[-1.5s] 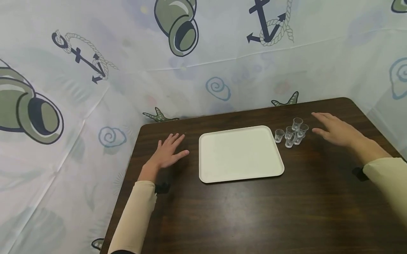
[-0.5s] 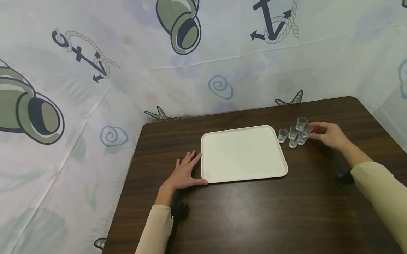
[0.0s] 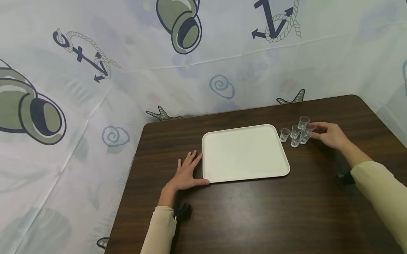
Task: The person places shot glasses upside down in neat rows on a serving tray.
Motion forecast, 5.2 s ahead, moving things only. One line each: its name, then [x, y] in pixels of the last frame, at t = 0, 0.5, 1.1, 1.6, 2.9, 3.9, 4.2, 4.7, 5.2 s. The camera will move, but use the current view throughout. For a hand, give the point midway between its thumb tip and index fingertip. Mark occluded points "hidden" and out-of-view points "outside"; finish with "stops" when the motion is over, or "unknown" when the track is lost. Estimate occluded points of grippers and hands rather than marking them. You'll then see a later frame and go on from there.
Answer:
clear shot glass: [310, 129] [315, 130] [324, 114] [297, 113] hidden hidden hidden [266, 133] [266, 133]
right hand: [302, 130] [309, 129] [317, 115] [291, 114] [262, 134] [258, 136] [256, 135] [270, 121] [311, 124]

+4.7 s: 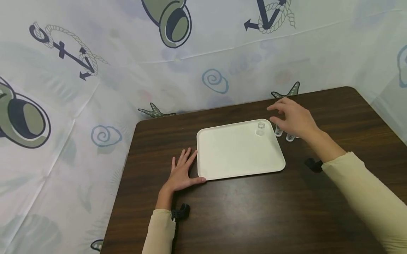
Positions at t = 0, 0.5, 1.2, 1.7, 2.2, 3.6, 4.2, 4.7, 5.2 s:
clear shot glass: [300, 131] [300, 131] [300, 131] [301, 131] [310, 131] [292, 121] [272, 137] hidden hidden
right hand: [264, 116] [306, 118] [293, 132] [294, 132] [303, 133] [285, 121] [270, 135] [267, 144] [264, 146]

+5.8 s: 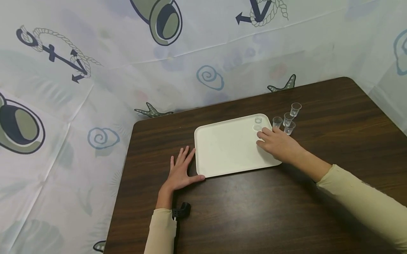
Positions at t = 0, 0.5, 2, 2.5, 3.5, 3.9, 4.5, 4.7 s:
clear shot glass: [295, 109] [295, 109] [295, 109] [294, 110] [295, 109] [299, 108] [293, 97] [285, 97]
right hand: [260, 144] [256, 143] [296, 110] [291, 109] [291, 110] [294, 109] [289, 98] [282, 97]

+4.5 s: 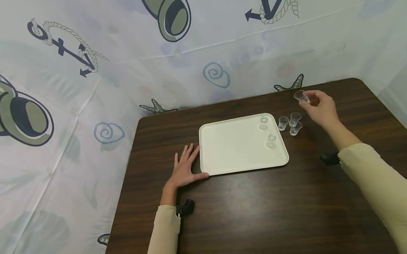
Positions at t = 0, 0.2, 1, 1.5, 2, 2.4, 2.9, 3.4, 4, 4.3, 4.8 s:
clear shot glass: [301, 97] [294, 96] [261, 113] [250, 126] hidden hidden hidden hidden hidden [247, 127] [247, 127]
right hand: [297, 98] [289, 97] [256, 114] [247, 124] [248, 127] [243, 128] [243, 130] [240, 130] [236, 126] [244, 116] [274, 106]

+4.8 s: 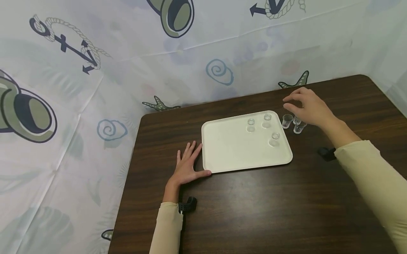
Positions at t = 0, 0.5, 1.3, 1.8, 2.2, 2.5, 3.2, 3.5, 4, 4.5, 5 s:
clear shot glass: [298, 119] [298, 119] [299, 117] [299, 117] [302, 116] [306, 114] [315, 99] [307, 96] [284, 104] [261, 129] hidden
right hand: [279, 104] [298, 111] [293, 118] [292, 118] [295, 118] [299, 116] [311, 102] [302, 97] [278, 105] [260, 126] [256, 137]

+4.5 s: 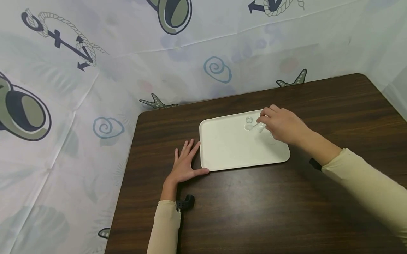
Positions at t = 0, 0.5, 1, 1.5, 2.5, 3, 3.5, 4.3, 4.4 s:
clear shot glass: [259, 127] hidden hidden hidden hidden hidden [256, 138] stops
right hand: [258, 125] [254, 135] [254, 138] [252, 139] [250, 141] [244, 131] [268, 110] [295, 121] [294, 122]

